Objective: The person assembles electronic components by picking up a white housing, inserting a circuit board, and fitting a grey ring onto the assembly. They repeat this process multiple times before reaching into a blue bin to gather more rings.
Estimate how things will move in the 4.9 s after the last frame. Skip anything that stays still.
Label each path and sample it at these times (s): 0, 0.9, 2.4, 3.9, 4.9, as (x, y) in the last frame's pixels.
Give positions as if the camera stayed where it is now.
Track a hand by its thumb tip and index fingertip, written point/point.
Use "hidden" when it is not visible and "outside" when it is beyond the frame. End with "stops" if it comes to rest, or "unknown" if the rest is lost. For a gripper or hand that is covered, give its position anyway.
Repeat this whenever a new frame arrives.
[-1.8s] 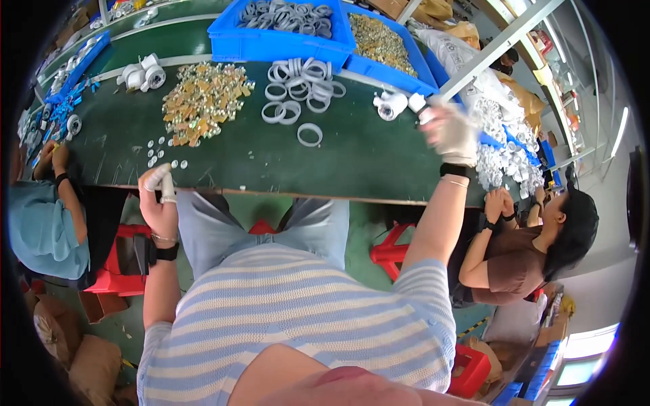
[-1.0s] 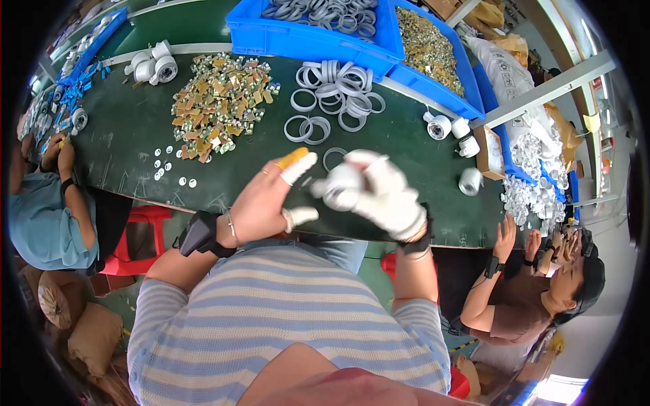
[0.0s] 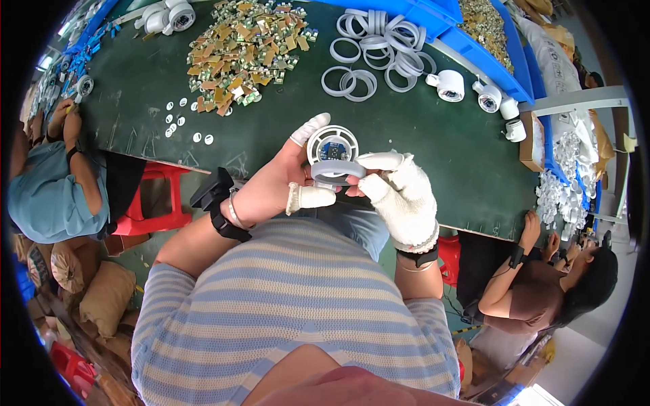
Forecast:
white cylindrical housing: (332, 151) hidden (381, 147) stops
grey plastic ring: (338, 172) (334, 175) (384, 144) stops
small circuit board: hidden hidden hidden (218, 113) (274, 149)
right hand: (363, 183)/(359, 161) (360, 185)/(355, 164) (384, 140)/(443, 85) (486, 187)/(462, 166) (401, 246)/(394, 224)

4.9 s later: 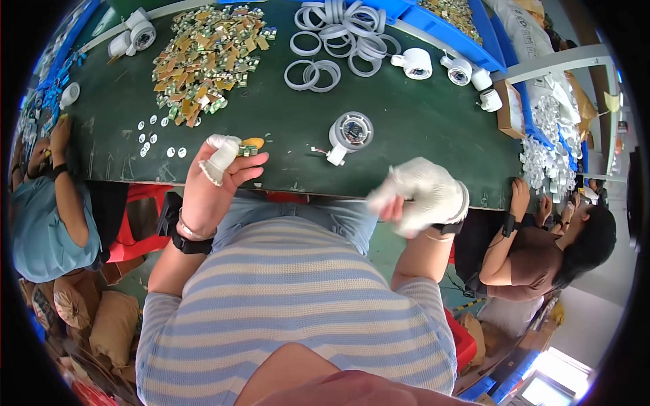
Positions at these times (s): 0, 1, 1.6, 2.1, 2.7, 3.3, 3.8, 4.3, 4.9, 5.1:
white cylindrical housing: (350, 133) (350, 133) (350, 133) (318, 167) (332, 169) (330, 167) (329, 166) (324, 166) (216, 158) (107, 101)
grey plastic ring: (353, 130) (353, 130) (353, 130) (316, 181) hidden hidden hidden hidden (226, 166) (105, 106)
small circuit board: (247, 150) (238, 146) (233, 150) (281, 151) (305, 174) (301, 167) (302, 174) (300, 174) hidden hidden
left hand: (225, 149)/(235, 140) (219, 146)/(232, 135) (225, 143)/(232, 132) (271, 157)/(278, 138) (296, 181)/(308, 163) (290, 176)/(295, 158) (292, 184)/(296, 166) (289, 183)/(292, 167) (187, 141)/(182, 125) (98, 108)/(94, 95)
right hand: (387, 230)/(377, 209) (360, 156)/(403, 96) (329, 172)/(333, 152) (331, 160)/(329, 154) (318, 177)/(322, 174) (315, 173)/(319, 167) (318, 178)/(320, 170) (311, 181)/(317, 172) (327, 159)/(328, 132) (421, 92)/(427, 93)

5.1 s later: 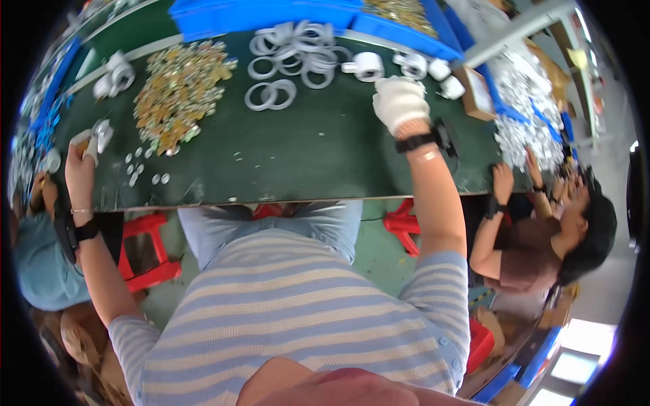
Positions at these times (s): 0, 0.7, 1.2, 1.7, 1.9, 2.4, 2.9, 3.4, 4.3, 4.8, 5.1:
white cylindrical housing: (101, 136) (98, 113) (98, 113) (98, 113) (98, 113) (98, 113) (98, 113) (98, 113) hidden hidden hidden
grey plastic ring: (99, 140) (94, 112) (94, 112) (94, 112) (94, 112) (94, 112) (94, 112) (94, 112) hidden hidden hidden
left hand: (93, 142)/(89, 131) (373, 154)/(384, 130) (365, 161)/(382, 155) (405, 145)/(409, 141) (395, 162)/(408, 145) (396, 163)/(419, 144) (404, 156)/(417, 139) (407, 156)/(414, 137) (390, 84)/(386, 74) (380, 62)/(364, 26) (273, 63)/(253, 33)
right hand: (375, 95)/(382, 95) (383, 104)/(388, 100) (363, 102)/(374, 98) (341, 99)/(350, 100) (335, 104)/(345, 98) (329, 124)/(337, 110) (339, 129)/(346, 117) (346, 122)/(352, 111) (363, 80)/(358, 75) (357, 94)/(363, 89) (377, 89)/(385, 90)

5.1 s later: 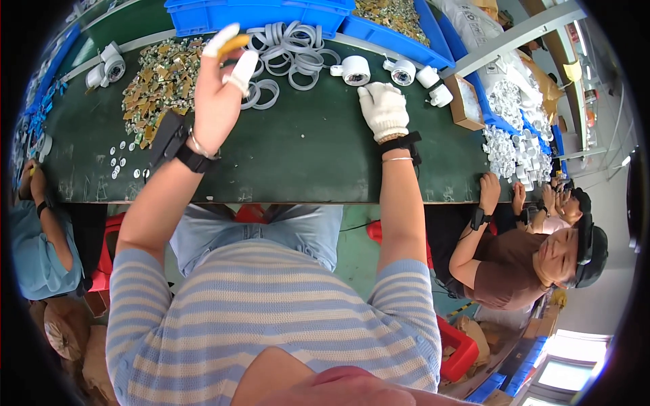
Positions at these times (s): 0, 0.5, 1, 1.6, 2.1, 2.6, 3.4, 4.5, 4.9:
left hand: (254, 60)/(236, 28) (246, 84)/(246, 66) (256, 94)/(263, 84) (279, 136)/(284, 126) (279, 139)/(285, 127) stops
right hand: (362, 92)/(370, 93) (417, 84)/(396, 80) (358, 92)/(365, 91) (362, 93)/(367, 92) (362, 92)/(367, 94) (395, 85)/(401, 77) (364, 86)/(379, 68) (339, 85)/(372, 55) (340, 79)/(374, 55)

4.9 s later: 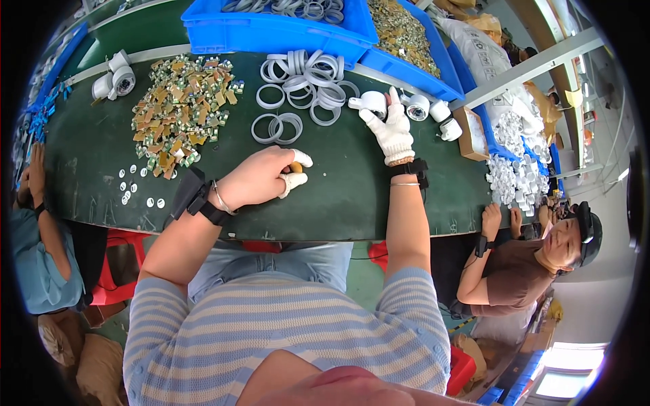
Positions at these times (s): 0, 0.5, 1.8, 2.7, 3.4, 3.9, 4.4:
white cylindrical housing: (373, 106) (373, 106) (373, 106) (373, 106) (349, 141) (249, 210) (227, 223)
grey plastic ring: (267, 129) (267, 129) (267, 129) (267, 129) (267, 129) (267, 129) (284, 132)
left hand: (301, 179)/(306, 167) (301, 184)/(308, 168) (301, 182)/(309, 166) (297, 183)/(307, 166) (312, 181)/(309, 126) (264, 224)/(256, 173) (249, 237)/(234, 188)
right hand: (359, 114)/(392, 89) (425, 104)/(408, 94) (381, 107)/(405, 92) (367, 114)/(391, 91) (356, 145)/(366, 105) (300, 159)/(300, 131) (290, 159)/(292, 138)

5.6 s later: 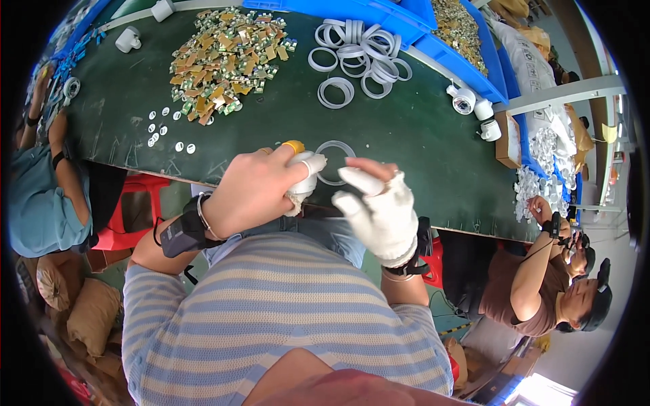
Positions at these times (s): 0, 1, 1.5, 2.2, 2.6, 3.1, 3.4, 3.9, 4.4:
white cylindrical housing: (302, 178) (306, 152) (316, 159) (331, 183) (373, 162) (376, 144) (375, 141) (357, 174) (350, 181)
grey plastic ring: (334, 162) (357, 177) (324, 184) (331, 191) (374, 160) (379, 141) (379, 138) hidden hidden
small circuit board: hidden hidden hidden hidden hidden hidden (267, 125) (324, 168) (320, 181)
left hand: (283, 196)/(317, 162) (312, 165)/(315, 121) (320, 216)/(304, 126) (329, 218)/(340, 168) (262, 149)/(250, 121) (223, 123)/(227, 111) (278, 133)/(282, 115) (311, 175)/(317, 156) (310, 192)/(311, 179)
right hand: (343, 193)/(347, 177) (366, 192)/(368, 175) (343, 197)/(348, 177) (314, 202)/(333, 152) (364, 143)/(374, 139) (363, 166)/(370, 151) (352, 162)/(358, 151) (337, 184)/(341, 180) (340, 188)/(340, 185)

